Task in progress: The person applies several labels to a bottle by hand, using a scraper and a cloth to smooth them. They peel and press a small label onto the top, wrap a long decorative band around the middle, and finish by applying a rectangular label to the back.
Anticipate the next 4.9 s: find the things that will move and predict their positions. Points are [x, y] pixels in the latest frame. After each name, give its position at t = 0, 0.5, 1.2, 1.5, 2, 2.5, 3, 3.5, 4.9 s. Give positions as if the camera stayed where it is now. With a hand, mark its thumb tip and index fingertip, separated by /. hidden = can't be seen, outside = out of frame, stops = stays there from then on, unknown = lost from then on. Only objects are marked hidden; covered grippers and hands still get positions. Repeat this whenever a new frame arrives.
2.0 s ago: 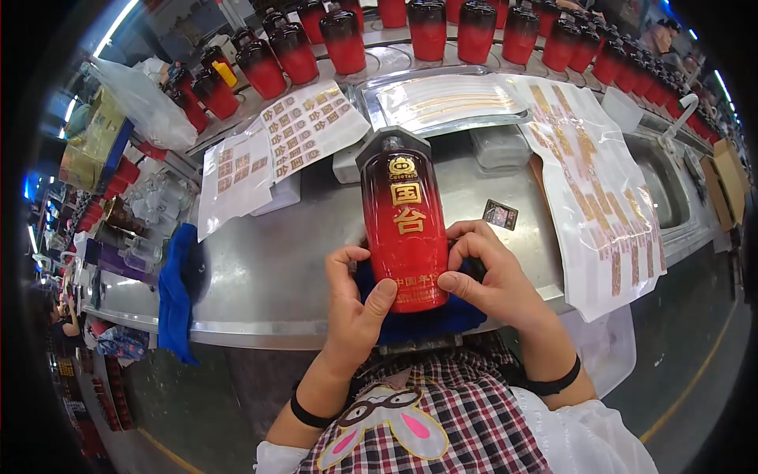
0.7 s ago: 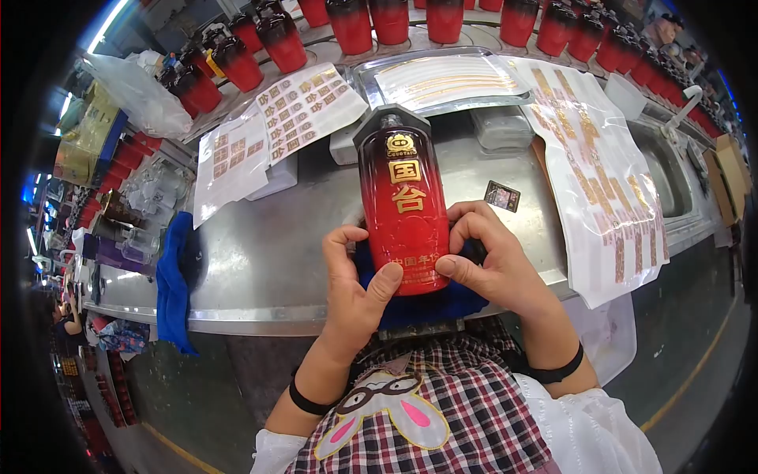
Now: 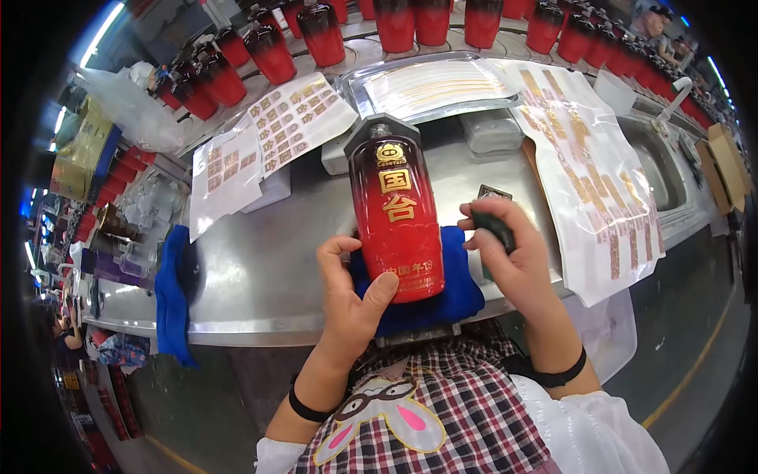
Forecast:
dark green scraper: [493, 228] [461, 262] [455, 263] [454, 264] [455, 264] [449, 279] [448, 285] [451, 283] [472, 291]
right hand: [468, 239]/[468, 215] [463, 289]/[432, 262] [459, 288]/[428, 263] [460, 290]/[429, 263] [457, 289]/[429, 264] [443, 262]/[456, 245] [446, 275]/[447, 254] [446, 270]/[447, 251] [468, 284]/[463, 267]

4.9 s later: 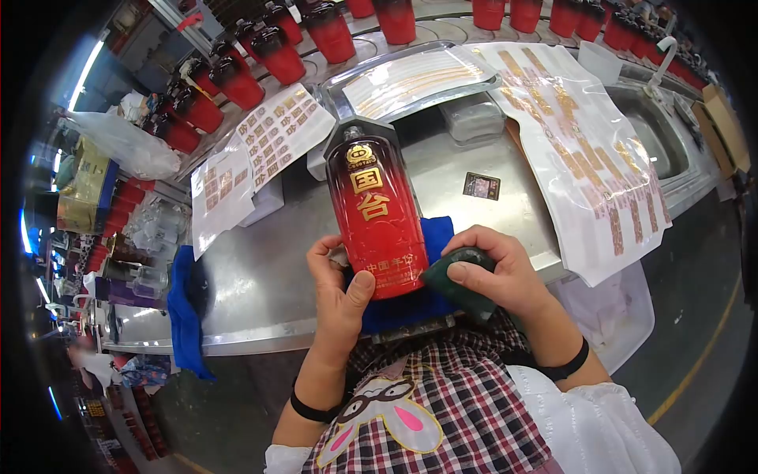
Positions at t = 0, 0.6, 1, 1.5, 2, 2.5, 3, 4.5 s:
dark green scraper: [457, 281] [461, 280] [454, 274] [453, 272] [452, 263] [451, 255] [455, 243] hidden
left hand: [369, 272]/[339, 234] [401, 267]/[352, 217] [409, 267]/[362, 215] [407, 259]/[359, 212] [389, 262]/[348, 216] [393, 259]/[346, 214] [383, 311]/[350, 269] [359, 316]/[338, 272]
right hand: [451, 274]/[446, 258] [451, 271]/[448, 257] [442, 264]/[442, 250] [444, 259]/[443, 249] [454, 295]/[413, 271] [450, 240]/[457, 227] [440, 250]/[449, 222] [595, 114]/[572, 103]

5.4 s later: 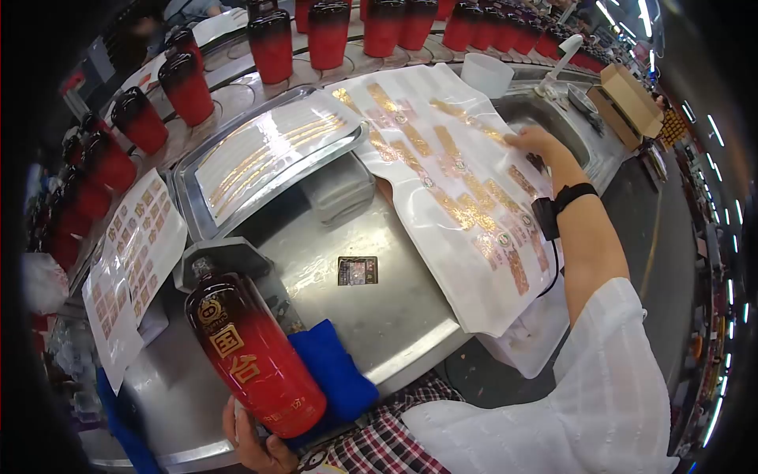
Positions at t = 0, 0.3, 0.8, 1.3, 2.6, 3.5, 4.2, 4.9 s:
long gold decorative band label: [469, 121] [480, 120] [481, 120] [480, 115] [278, 382] [266, 369] stops
left hand: [265, 439]/[229, 404] [267, 438]/[233, 403] [258, 449]/[230, 407] [249, 449]/[221, 411] [243, 410]/[241, 408] [228, 394]/[226, 399] [227, 394]/[225, 400] [225, 400]/[227, 401]
right hand: [505, 139]/[519, 148] [517, 134]/[521, 133] [505, 109]/[519, 109] [507, 103]/[516, 102] [328, 360]/[337, 355] [333, 360]/[340, 348] [331, 359]/[336, 347] [327, 358]/[336, 346]

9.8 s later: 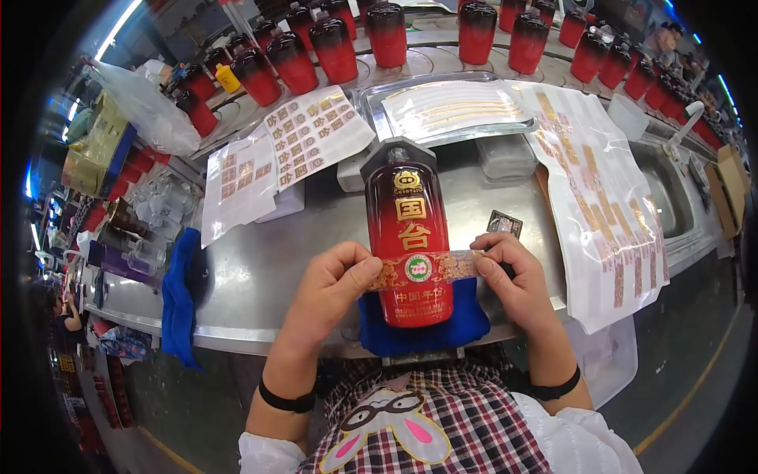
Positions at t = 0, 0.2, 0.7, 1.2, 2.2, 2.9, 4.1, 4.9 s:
dark green scraper: [506, 270] [505, 269] hidden hidden hidden hidden [496, 266] [487, 272]
long gold decorative band label: [422, 268] [423, 268] [418, 268] [415, 269] [412, 269] [416, 266] [420, 268] [398, 267]
left hand: [378, 260]/[375, 275] [380, 261]/[376, 275] [378, 263]/[375, 274] [378, 261]/[374, 272] [363, 264]/[360, 265] [425, 316]/[372, 253] [433, 322]/[399, 249] [434, 309]/[470, 268]
right hand: [478, 264]/[484, 270] [476, 266]/[482, 269] [481, 277]/[479, 235] [440, 306]/[429, 266] [442, 304]/[430, 265] [437, 309]/[429, 264] [487, 260]/[494, 226] [487, 256]/[484, 244]

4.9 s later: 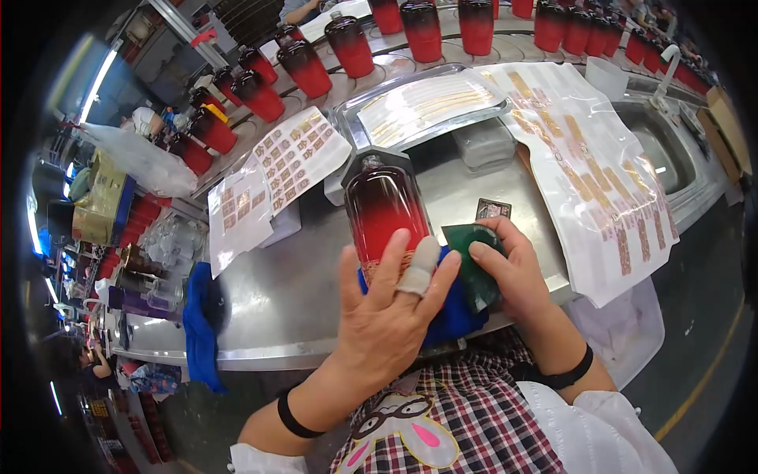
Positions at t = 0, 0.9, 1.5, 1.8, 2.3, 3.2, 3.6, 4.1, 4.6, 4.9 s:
dark green scraper: [474, 261] [449, 225] [419, 341] [440, 299] [444, 298] [465, 269] [462, 268] [461, 268] [407, 314] [416, 294]
long gold decorative band label: [381, 269] [392, 269] [393, 268] [397, 266] [398, 266] [392, 269] [392, 266] [392, 264] [393, 267] [400, 265]
left hand: [424, 304]/[449, 260] [407, 315]/[342, 251] [414, 314]/[343, 250] [419, 313]/[346, 247] [420, 317]/[349, 245] [409, 316]/[351, 262] [425, 321]/[430, 291] [422, 313]/[429, 283] [404, 318]/[347, 261] [409, 315]/[351, 254]
right hand: [470, 245]/[468, 233] [439, 273]/[430, 250] [439, 350]/[417, 328] [428, 315]/[417, 290] [449, 305]/[437, 283] [462, 270]/[466, 258] [456, 261]/[458, 254] [454, 258]/[458, 253] [420, 306]/[400, 286] [427, 302]/[404, 282]

